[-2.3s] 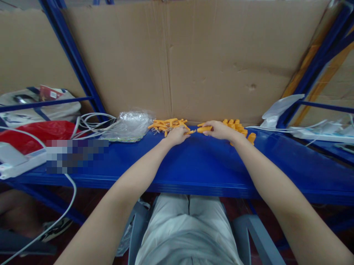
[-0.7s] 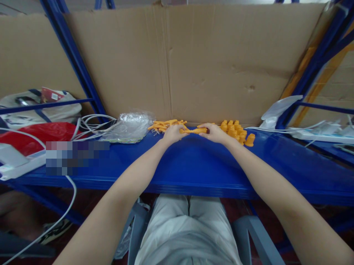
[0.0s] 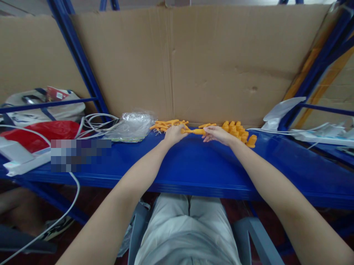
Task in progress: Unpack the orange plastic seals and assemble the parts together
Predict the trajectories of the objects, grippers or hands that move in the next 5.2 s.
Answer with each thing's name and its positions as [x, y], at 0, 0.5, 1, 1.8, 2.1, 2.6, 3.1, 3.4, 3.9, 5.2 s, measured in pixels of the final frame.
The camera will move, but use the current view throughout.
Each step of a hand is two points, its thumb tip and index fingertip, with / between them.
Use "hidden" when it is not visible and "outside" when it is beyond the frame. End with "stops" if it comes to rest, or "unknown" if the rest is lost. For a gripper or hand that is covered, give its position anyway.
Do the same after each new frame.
orange T-handle with metal spiral: [187, 131] [187, 131] [187, 131] [188, 131] [188, 131] [188, 132] [188, 132] [188, 131] [189, 132] [203, 125]
orange plastic flared sleeve: [199, 132] [199, 132] [199, 131] [200, 131] [200, 131] [200, 132] [201, 132] [202, 132] [201, 133] [207, 131]
left hand: [188, 133]/[185, 129] [188, 133]/[185, 129] [187, 133]/[186, 130] [189, 133]/[186, 130] [188, 134]/[186, 130] [189, 135]/[187, 130] [189, 134]/[187, 130] [189, 134]/[187, 130] [190, 134]/[187, 130] [179, 135]/[181, 134]
right hand: [201, 129]/[202, 131] [200, 130]/[203, 133] [200, 132]/[201, 129] [200, 134]/[202, 131] [200, 132]/[201, 132] [200, 128]/[204, 136] [201, 124]/[205, 137] [203, 123]/[206, 137] [204, 124]/[206, 138] [207, 131]/[204, 127]

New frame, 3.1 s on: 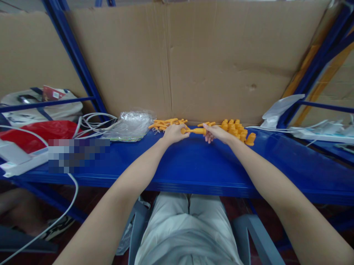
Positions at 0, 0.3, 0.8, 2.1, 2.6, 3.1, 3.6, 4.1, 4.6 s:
orange T-handle with metal spiral: [187, 130] [187, 130] [187, 131] [202, 124] stops
orange T-handle with metal spiral: hidden hidden hidden hidden [183, 128] [188, 130] [184, 137] [184, 139] [183, 140]
left hand: [188, 133]/[186, 129] [188, 133]/[186, 129] [189, 133]/[186, 129] [178, 134]/[180, 133] [177, 131]/[180, 132] [181, 123]/[185, 124] [182, 123]/[186, 120] [192, 129]/[189, 136] [192, 129]/[189, 140]
right hand: [200, 122]/[204, 136] [202, 121]/[205, 136] [203, 122]/[205, 136] [206, 130]/[203, 126] [204, 135]/[197, 127] [203, 136]/[197, 127] [204, 136]/[198, 126] [220, 125]/[221, 125] [216, 139]/[222, 136]

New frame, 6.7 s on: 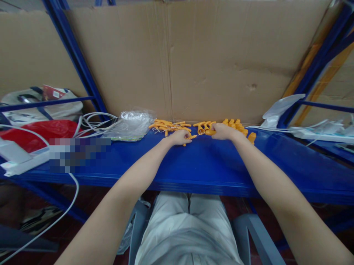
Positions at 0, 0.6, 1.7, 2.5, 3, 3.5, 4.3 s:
orange T-handle with metal spiral: [188, 138] [188, 137] [187, 130] [187, 129] [188, 128] [187, 128] [195, 117]
orange plastic flared sleeve: [210, 132] [212, 136] [200, 129] [200, 129] [200, 127] [200, 127] [204, 121]
left hand: [190, 141]/[187, 141] [190, 139]/[188, 140] [186, 131]/[186, 131] [186, 130]/[187, 130] [188, 129]/[187, 128] [188, 129]/[187, 128] [184, 138]/[189, 134]
right hand: [213, 136]/[210, 135] [214, 138]/[210, 137] [202, 132]/[198, 126] [201, 125]/[202, 128] [200, 122]/[203, 131] [200, 127]/[201, 130] [203, 120]/[199, 116]

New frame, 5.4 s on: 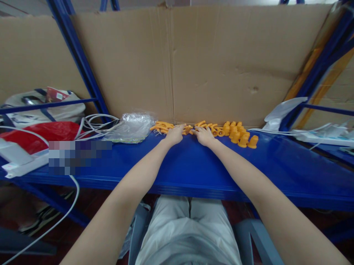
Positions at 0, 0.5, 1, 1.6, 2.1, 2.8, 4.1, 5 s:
orange T-handle with metal spiral: hidden hidden [184, 133] [186, 138] [185, 138] [188, 139] [189, 136] [190, 135]
orange plastic flared sleeve: hidden hidden hidden [233, 138] [234, 138] [216, 137] [207, 135] [206, 135]
left hand: [182, 134]/[186, 127] [184, 128]/[187, 122] [186, 134]/[188, 123] [186, 135]/[187, 135] [182, 140]/[186, 140] [188, 141]/[187, 140] [187, 139]/[188, 135] [188, 137]/[190, 132]
right hand: [197, 133]/[190, 130] [208, 123]/[204, 118] [235, 132]/[234, 131] [233, 135]/[232, 134] [234, 134]/[234, 134] [216, 136]/[215, 132] [210, 138]/[206, 134] [206, 132]/[209, 136]

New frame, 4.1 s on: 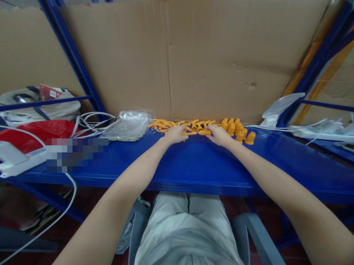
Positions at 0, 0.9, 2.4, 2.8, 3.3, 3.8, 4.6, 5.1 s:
orange T-handle with metal spiral: [186, 133] [187, 133] [188, 130] [188, 130] [188, 130] [187, 130] [206, 116] [202, 123]
orange plastic flared sleeve: [205, 132] [203, 132] [204, 130] [204, 130] [205, 131] [203, 130] [219, 118] [214, 125]
left hand: [185, 136]/[186, 132] [186, 135]/[188, 129] [186, 133]/[188, 127] [186, 133]/[188, 127] [186, 133]/[189, 128] [186, 133]/[188, 127] [186, 133]/[188, 121] [178, 133]/[181, 131]
right hand: [207, 135]/[204, 131] [204, 129]/[207, 133] [204, 126]/[208, 135] [204, 122]/[209, 133] [206, 122]/[210, 133] [203, 123]/[205, 131] [214, 118]/[217, 117] [214, 130]/[214, 124]

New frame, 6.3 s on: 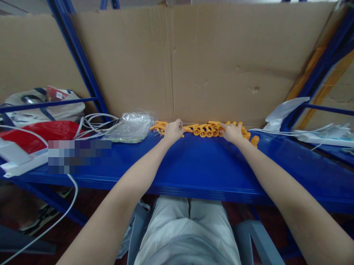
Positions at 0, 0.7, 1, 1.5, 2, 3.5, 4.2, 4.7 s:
orange T-handle with metal spiral: [180, 132] [185, 142] [182, 145] [182, 145] [181, 146] [189, 139] stops
orange plastic flared sleeve: hidden [233, 134] [233, 136] [210, 140] [205, 139] stops
left hand: [180, 128]/[181, 126] [190, 129]/[189, 133] [199, 140]/[188, 144] [199, 140]/[187, 145] [200, 143]/[187, 147] [189, 144]/[191, 141] [189, 141]/[190, 137] [188, 141]/[189, 138]
right hand: [221, 130]/[220, 125] [231, 131]/[229, 129] [231, 133]/[230, 132] [207, 146]/[209, 145] [207, 140]/[203, 137] [206, 142]/[201, 134] [203, 137]/[207, 139] [204, 136]/[206, 139]

